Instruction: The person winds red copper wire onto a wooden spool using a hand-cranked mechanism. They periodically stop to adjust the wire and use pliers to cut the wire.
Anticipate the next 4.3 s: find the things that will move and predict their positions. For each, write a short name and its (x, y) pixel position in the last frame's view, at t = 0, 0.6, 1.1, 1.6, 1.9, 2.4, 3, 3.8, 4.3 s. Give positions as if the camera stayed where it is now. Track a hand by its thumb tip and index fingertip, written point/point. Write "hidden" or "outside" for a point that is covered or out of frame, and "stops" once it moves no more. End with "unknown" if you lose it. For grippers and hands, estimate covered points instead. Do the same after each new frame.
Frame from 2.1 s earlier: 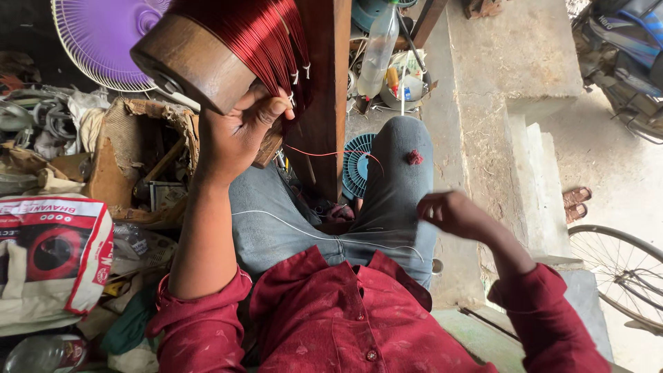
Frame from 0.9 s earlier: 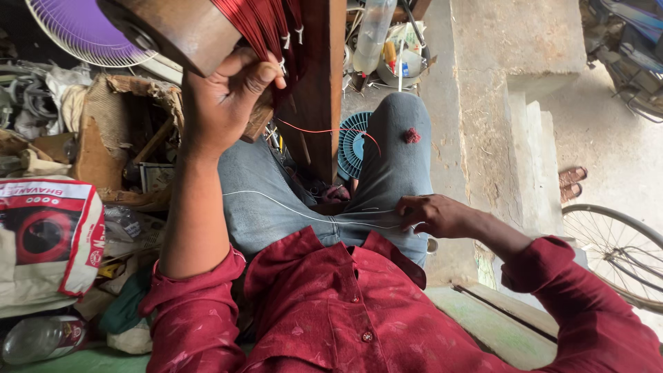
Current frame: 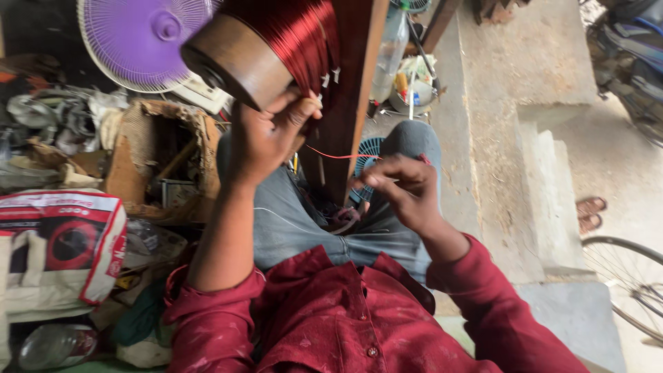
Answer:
wooden winding spool with red copper wire: (288, 39) (303, 44) (311, 46) (314, 46) (320, 46) (314, 58) stops
white tie string: (350, 221) (339, 193) (339, 181) (333, 188) (336, 193) (320, 168) (333, 186) (331, 184) (329, 177)
left hand: (315, 104)/(315, 102) (330, 128)/(321, 110) (335, 132)/(319, 113) (332, 127)/(327, 101) (336, 129)/(329, 111) (327, 145)/(317, 135) (316, 146)/(311, 124) (333, 156)/(329, 146) (325, 156)/(321, 146)
right hand: (370, 177)/(368, 177) (351, 131)/(354, 125) (367, 122)/(374, 115) (343, 118)/(348, 113) (348, 120)/(348, 112) (336, 136)/(338, 126) (334, 136)/(339, 125) (330, 147)/(338, 141) (338, 144)/(338, 140)

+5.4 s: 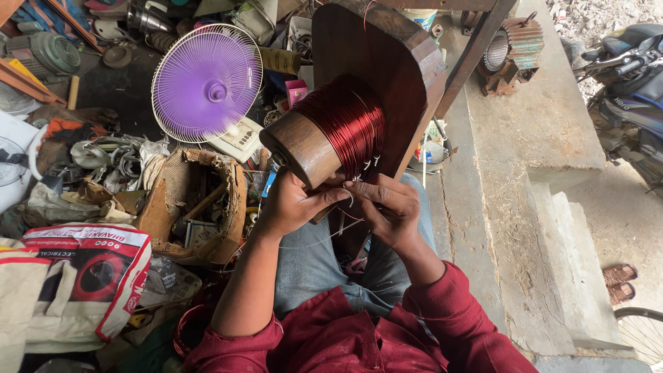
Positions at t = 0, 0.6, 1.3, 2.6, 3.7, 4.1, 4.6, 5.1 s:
wooden winding spool with red copper wire: (344, 120) (345, 121) (349, 125) (350, 132) (350, 138) (347, 140) (343, 134) (339, 139)
white tie string: (346, 223) (345, 220) (349, 219) (347, 234) (343, 230) (341, 230) (335, 237) (330, 240)
left hand: (346, 196)/(342, 180) (347, 204)/(342, 180) (356, 191)/(349, 179) (345, 195)/(346, 187) (329, 207)/(333, 202) (326, 218)/(328, 219) (321, 220)/(315, 219) (323, 217)/(329, 218)
right hand: (357, 191)/(351, 181) (361, 196)/(362, 195) (367, 186)/(370, 179) (362, 197)/(364, 182) (383, 228)/(381, 229) (379, 235)/(377, 235) (356, 227)/(356, 227) (356, 228)/(341, 225)

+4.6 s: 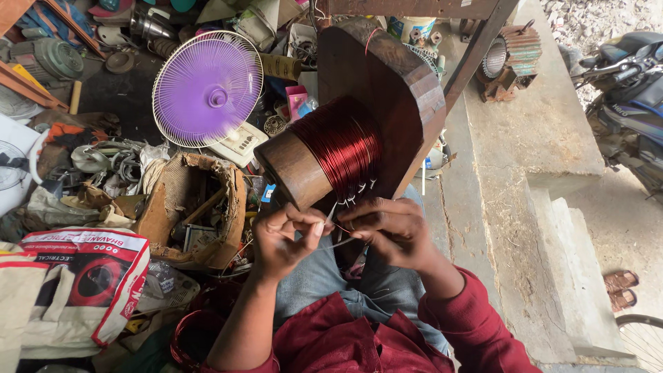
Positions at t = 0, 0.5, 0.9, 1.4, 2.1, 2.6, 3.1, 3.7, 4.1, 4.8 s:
white tie string: (334, 242) (328, 245) (325, 248) (326, 247) (326, 244) (324, 244) (323, 242) (325, 239) (329, 252) (312, 253)
left hand: (319, 226)/(314, 225) (321, 223)/(327, 223) (329, 211)/(331, 201) (331, 221)/(333, 209) (333, 220)/(339, 212) (331, 214)/(348, 203) (346, 217)/(341, 209) (316, 207)/(324, 199) (321, 209)/(319, 203) (304, 212)/(309, 212)
right hand: (354, 232)/(354, 232) (354, 234)/(339, 230) (355, 242)/(343, 236) (364, 238)/(362, 239) (358, 244)/(355, 243) (356, 246)/(348, 245) (362, 248)/(353, 249) (369, 242)/(365, 243) (364, 250)/(368, 247) (365, 250)/(348, 249)

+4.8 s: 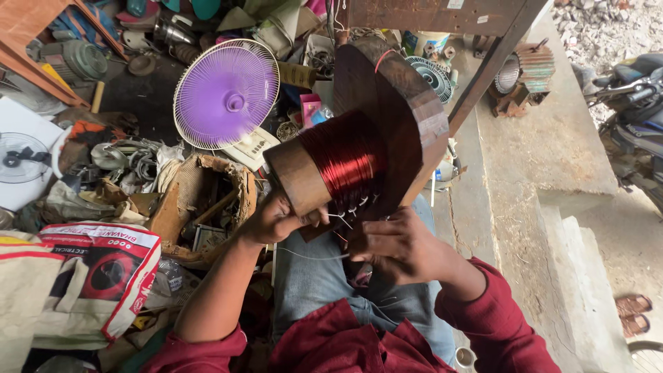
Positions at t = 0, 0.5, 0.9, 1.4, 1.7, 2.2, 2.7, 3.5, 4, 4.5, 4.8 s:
wooden winding spool with red copper wire: (346, 153) (359, 148) (354, 152) (352, 152) (353, 148) (351, 145) (354, 145) (350, 150) (355, 147) (344, 147) (342, 152)
white tie string: (321, 258) (327, 259) (343, 258) (339, 245) (344, 244) (340, 242) (341, 241) (335, 253) (328, 248) (320, 256) (320, 268)
left hand: (314, 217)/(319, 218) (341, 235)/(343, 230) (331, 231)/(334, 233) (342, 234)/(344, 234) (348, 229)/(364, 218) (348, 224)/(356, 217) (346, 224)/(355, 220) (329, 207)/(332, 211) (337, 202)/(333, 194) (323, 216)/(333, 213) (317, 221)/(327, 215)
right hand: (374, 258)/(358, 255) (365, 252)/(356, 246) (379, 249)/(367, 248) (378, 259)/(378, 256) (376, 256)/(372, 254) (374, 256)/(372, 254) (376, 257)/(375, 257) (380, 258)/(366, 257) (372, 257)/(372, 258) (359, 247)/(349, 236) (348, 252)/(340, 240)

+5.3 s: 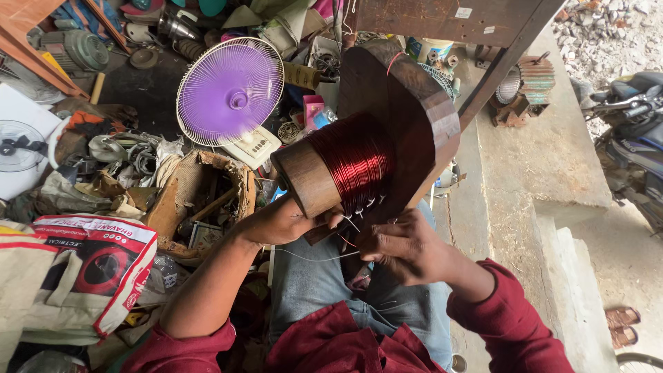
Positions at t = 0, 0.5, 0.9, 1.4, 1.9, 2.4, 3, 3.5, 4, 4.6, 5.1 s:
wooden winding spool with red copper wire: (354, 155) (361, 156) (362, 153) (363, 155) (358, 165) (362, 162) (361, 155) (357, 158) (361, 163) (352, 168) (342, 162)
white tie string: (321, 259) (323, 262) (326, 263) (341, 261) (339, 265) (348, 259) (346, 248) (328, 256) (340, 257) (323, 295) (334, 275)
left hand: (316, 222)/(338, 217) (343, 242)/(348, 224) (338, 222)/(341, 219) (344, 235)/(339, 235) (335, 248)/(339, 239) (347, 239)/(362, 234) (359, 228)/(355, 229) (338, 227)/(346, 224) (348, 229)/(338, 224) (355, 244)/(336, 229) (323, 228)/(315, 224)
right hand: (379, 254)/(370, 254) (366, 257)/(370, 247) (367, 251)/(374, 247) (363, 253)/(367, 245) (378, 268)/(374, 266) (371, 270)/(371, 268) (364, 264)/(368, 259) (368, 265)/(376, 260) (379, 277)/(384, 275) (338, 299)/(349, 272) (464, 270)/(471, 265)

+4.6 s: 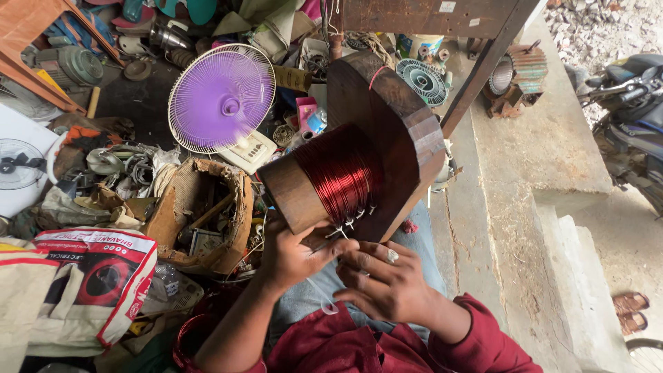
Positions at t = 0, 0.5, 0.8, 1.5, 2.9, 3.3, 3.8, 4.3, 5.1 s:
wooden winding spool with red copper wire: (341, 168) (331, 162) (316, 155) (349, 147) stops
white tie string: (323, 295) (334, 275) (309, 290) (259, 320) (351, 285) (341, 283) (352, 290) (354, 303) (355, 299)
large metal scissors: hidden hidden (450, 351) outside (515, 260) (438, 310) (390, 251) (378, 236) (389, 259)
left hand: (351, 244)/(332, 230) (319, 229)/(311, 225) (296, 236)/(280, 226) (454, 336)/(455, 309) (328, 211)/(310, 197) (329, 217)/(324, 210) (338, 218)/(337, 212) (349, 217)/(346, 214) (327, 232)/(322, 233)
right hand: (337, 298)/(346, 272) (462, 264)/(469, 258) (513, 272)/(516, 268) (418, 359)/(424, 356) (484, 304)/(502, 274) (460, 372)/(444, 305) (418, 302)/(404, 277) (393, 282)/(385, 249) (413, 327)/(397, 266)

